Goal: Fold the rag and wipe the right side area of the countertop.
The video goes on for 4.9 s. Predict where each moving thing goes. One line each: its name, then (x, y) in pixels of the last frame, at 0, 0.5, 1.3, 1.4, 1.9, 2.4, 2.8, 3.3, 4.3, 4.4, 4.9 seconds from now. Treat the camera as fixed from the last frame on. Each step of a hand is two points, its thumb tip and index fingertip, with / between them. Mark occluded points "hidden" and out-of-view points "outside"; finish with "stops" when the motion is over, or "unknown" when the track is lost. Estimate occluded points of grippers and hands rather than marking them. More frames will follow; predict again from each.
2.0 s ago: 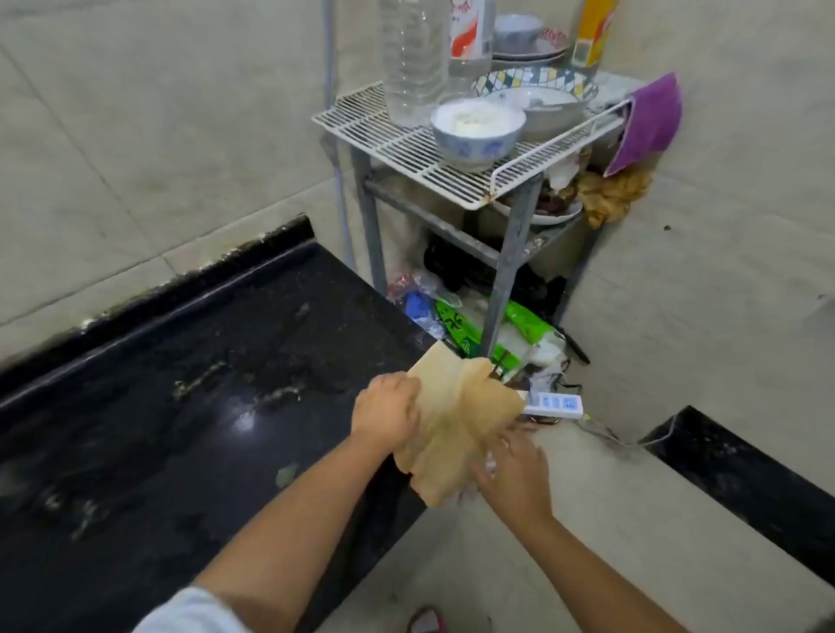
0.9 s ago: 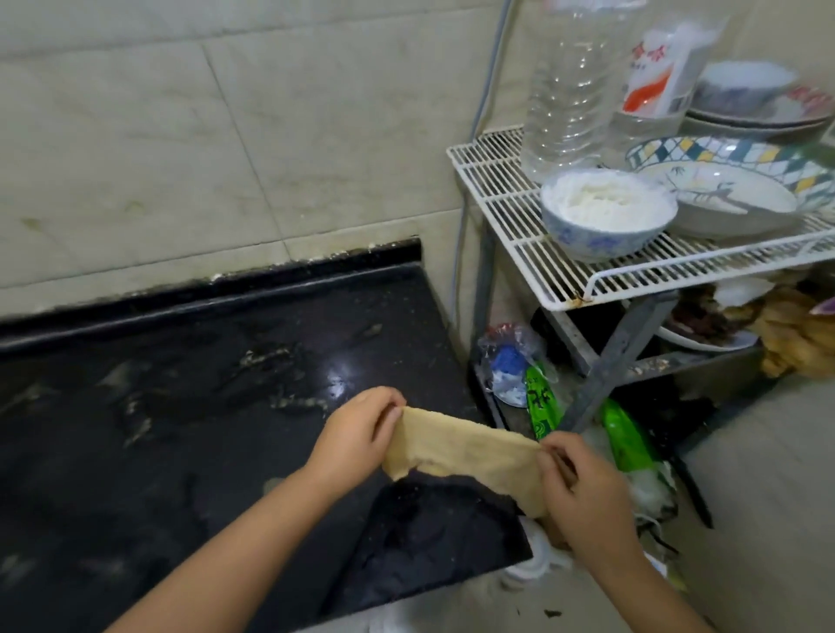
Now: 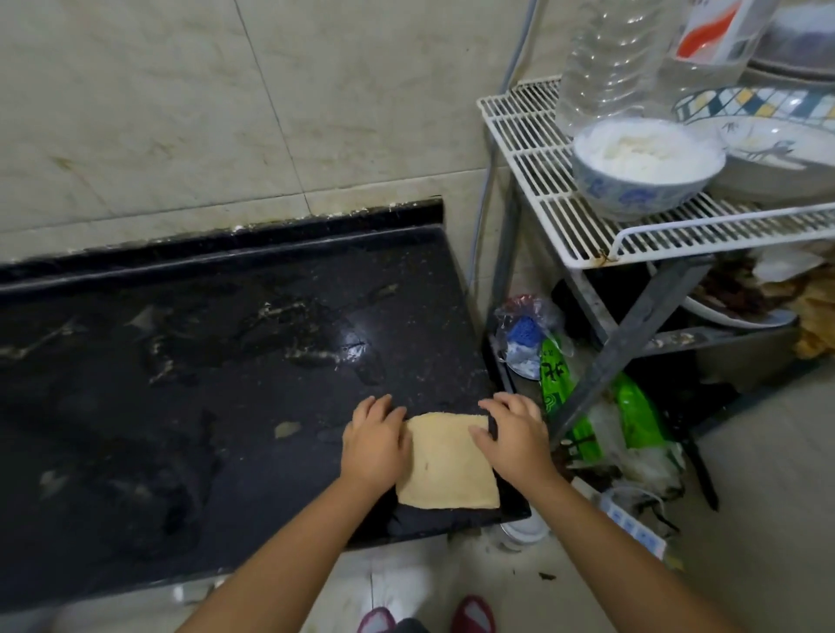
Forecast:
yellow rag: (447, 461) (457, 489) (467, 480) (473, 459) (452, 485) (355, 468) (437, 421) (422, 478) (423, 425) (366, 448) (471, 453)
left hand: (407, 420)/(403, 395) (417, 494)/(407, 489) (299, 504)/(292, 511) (282, 505)/(282, 520) (271, 487)/(281, 493) (272, 491)/(287, 498) (287, 511)/(294, 499) (249, 516)/(279, 517) (251, 517)/(271, 514) stops
right hand: (471, 418)/(480, 397) (492, 473)/(486, 474) (442, 476)/(446, 473) (454, 446)/(461, 448) (428, 481)/(436, 472) (320, 468)/(337, 442) (408, 414)/(424, 386) (392, 467)/(403, 439) (394, 420)/(408, 390) (337, 445)/(349, 411) (451, 444)/(467, 415)

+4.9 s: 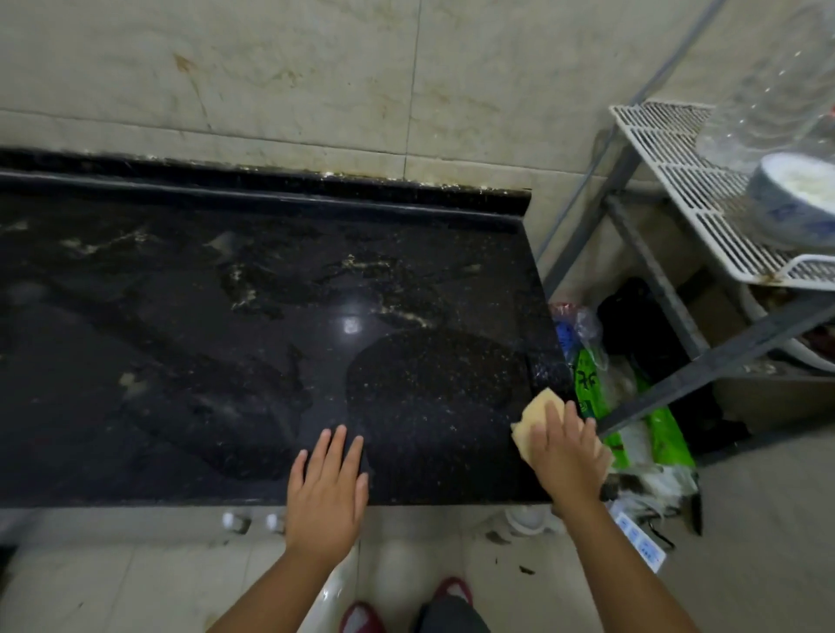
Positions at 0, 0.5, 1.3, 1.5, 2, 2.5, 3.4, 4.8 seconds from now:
yellow rag: (557, 436) (507, 472) (465, 356) (540, 348) (405, 319) (474, 264) (475, 239) (408, 251)
left hand: (360, 456)/(352, 456) (362, 446)/(355, 446) (413, 371)/(394, 368) (413, 378)/(394, 378) (412, 375)/(390, 372) (410, 377)/(389, 374) (409, 376)/(387, 367) (408, 372)/(387, 362)
right hand: (541, 424)/(552, 401) (484, 463)/(483, 428) (446, 354)/(433, 346) (523, 340)/(518, 331) (383, 320)/(367, 303) (452, 261)/(453, 249) (455, 231)/(462, 221) (389, 251)/(383, 235)

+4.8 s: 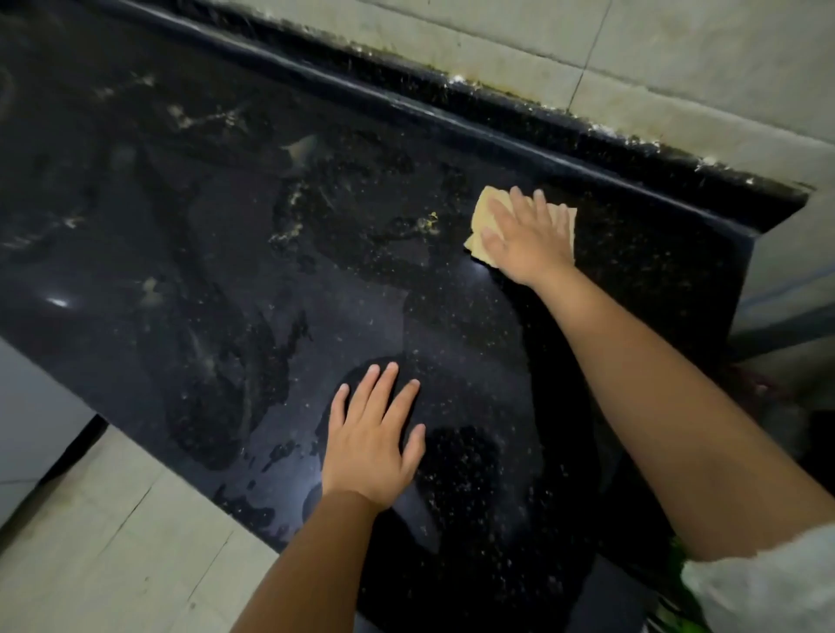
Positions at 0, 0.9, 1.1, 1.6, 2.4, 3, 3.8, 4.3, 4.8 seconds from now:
yellow rag: (521, 232) (538, 374) (559, 472) (334, 382) (237, 422) (390, 399) (392, 383) (257, 458) (272, 310)
left hand: (417, 418)/(407, 383) (425, 429)/(415, 380) (423, 416)/(417, 366) (154, 425)/(182, 391) (107, 369)/(127, 339) (103, 365)/(132, 344) stops
right hand: (488, 225)/(496, 196) (503, 361)/(517, 320) (525, 475)/(528, 404) (292, 362)/(326, 331) (186, 403)/(252, 367) (360, 371)/(404, 348) (362, 358)/(403, 332) (217, 445)/(258, 429) (237, 297)/(265, 264)

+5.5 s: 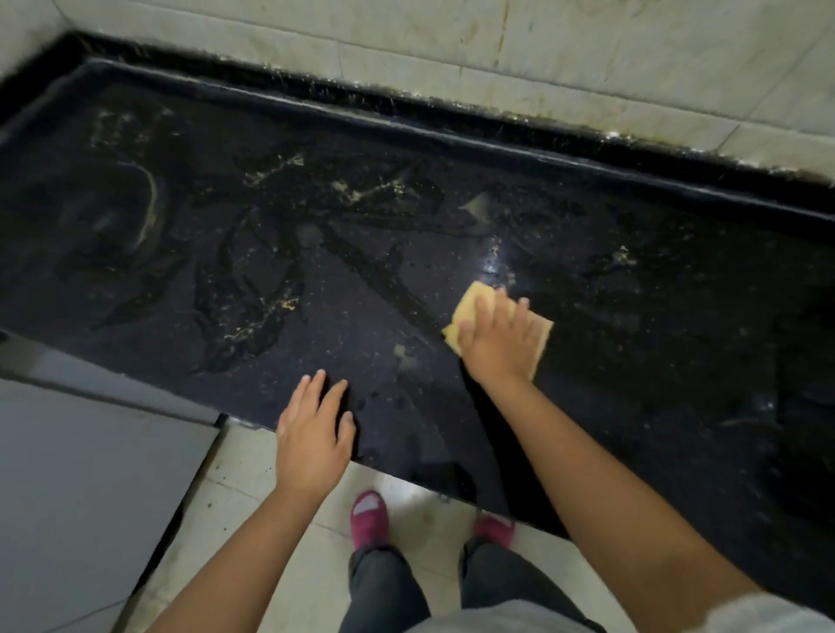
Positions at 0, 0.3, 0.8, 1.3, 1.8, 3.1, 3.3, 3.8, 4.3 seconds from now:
yellow rag: (497, 332) (403, 439) (540, 436) (500, 478) (417, 407) (558, 357) (720, 329) (513, 261) (678, 278)
left hand: (344, 409)/(337, 380) (306, 400)/(308, 379) (319, 398)/(328, 387) (319, 399)/(327, 386) (319, 402)/(328, 390) (440, 340)/(422, 313) (452, 343)/(431, 324) (460, 342)/(433, 324) (456, 344)/(432, 332)
right hand: (468, 324)/(480, 295) (375, 448)/(381, 424) (511, 411)/(542, 387) (471, 448)/(488, 443) (379, 391)/(406, 361) (533, 359)/(527, 341) (686, 319)/(694, 298) (487, 257)/(486, 231) (651, 265)/(661, 244)

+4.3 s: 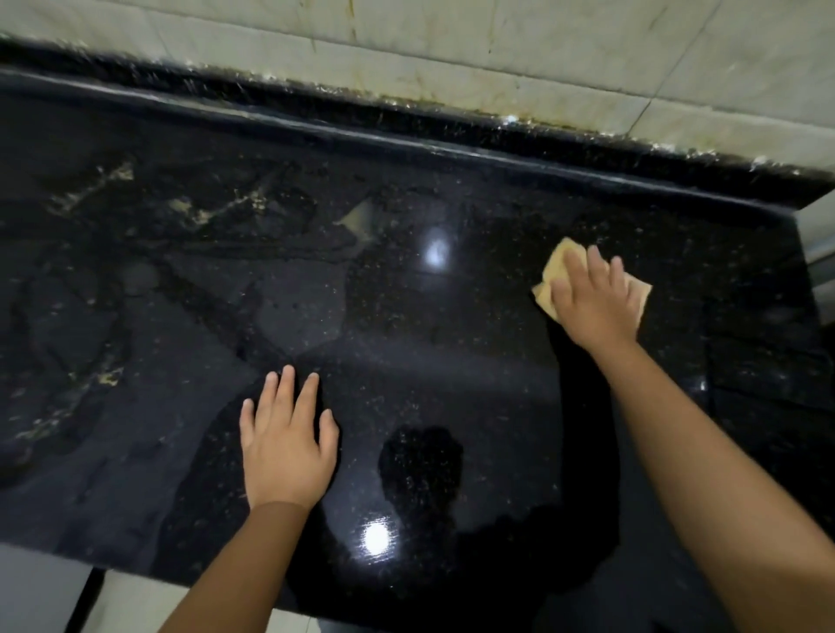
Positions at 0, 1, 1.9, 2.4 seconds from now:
yellow rag: (591, 291) (673, 231) (584, 232) (460, 250)
left hand: (324, 410)/(307, 386) (421, 336)/(401, 320) (425, 332)/(405, 313) (423, 329)/(405, 309)
right hand: (560, 278)/(572, 249) (648, 214)/(670, 204) (560, 213)/(579, 197) (429, 253)/(412, 230)

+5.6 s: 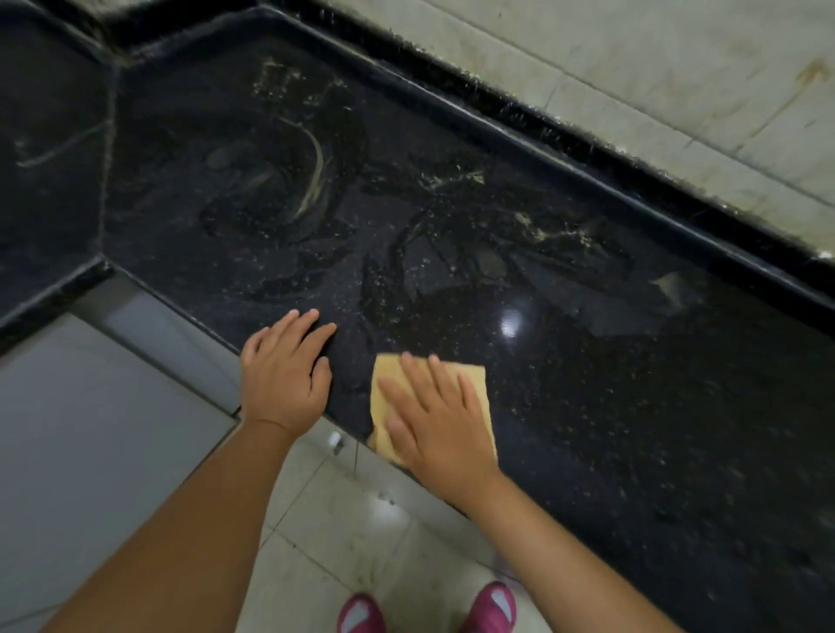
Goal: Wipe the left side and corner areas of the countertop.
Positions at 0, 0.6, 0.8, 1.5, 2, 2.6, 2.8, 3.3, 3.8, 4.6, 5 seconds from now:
yellow rag: (431, 410) (419, 337) (424, 450) (425, 352) (659, 461) (622, 393) (759, 379) (587, 303) (686, 303) (767, 311) (582, 235)
left hand: (324, 353)/(324, 335) (324, 351)/(322, 333) (325, 352)/(321, 333) (325, 354)/(323, 339) (333, 348)/(333, 318) (476, 331)/(474, 301) (519, 328)/(507, 300) (532, 331)/(502, 310) (522, 335)/(496, 322) stops
right hand: (395, 399)/(386, 379) (381, 334)/(380, 304) (387, 461)/(375, 433) (384, 339)/(393, 307) (617, 434)/(626, 402) (597, 392)/(578, 386) (727, 357)/(729, 338) (564, 285)/(558, 262) (662, 276)/(669, 263) (747, 282)/(767, 283) (559, 221)/(560, 205)

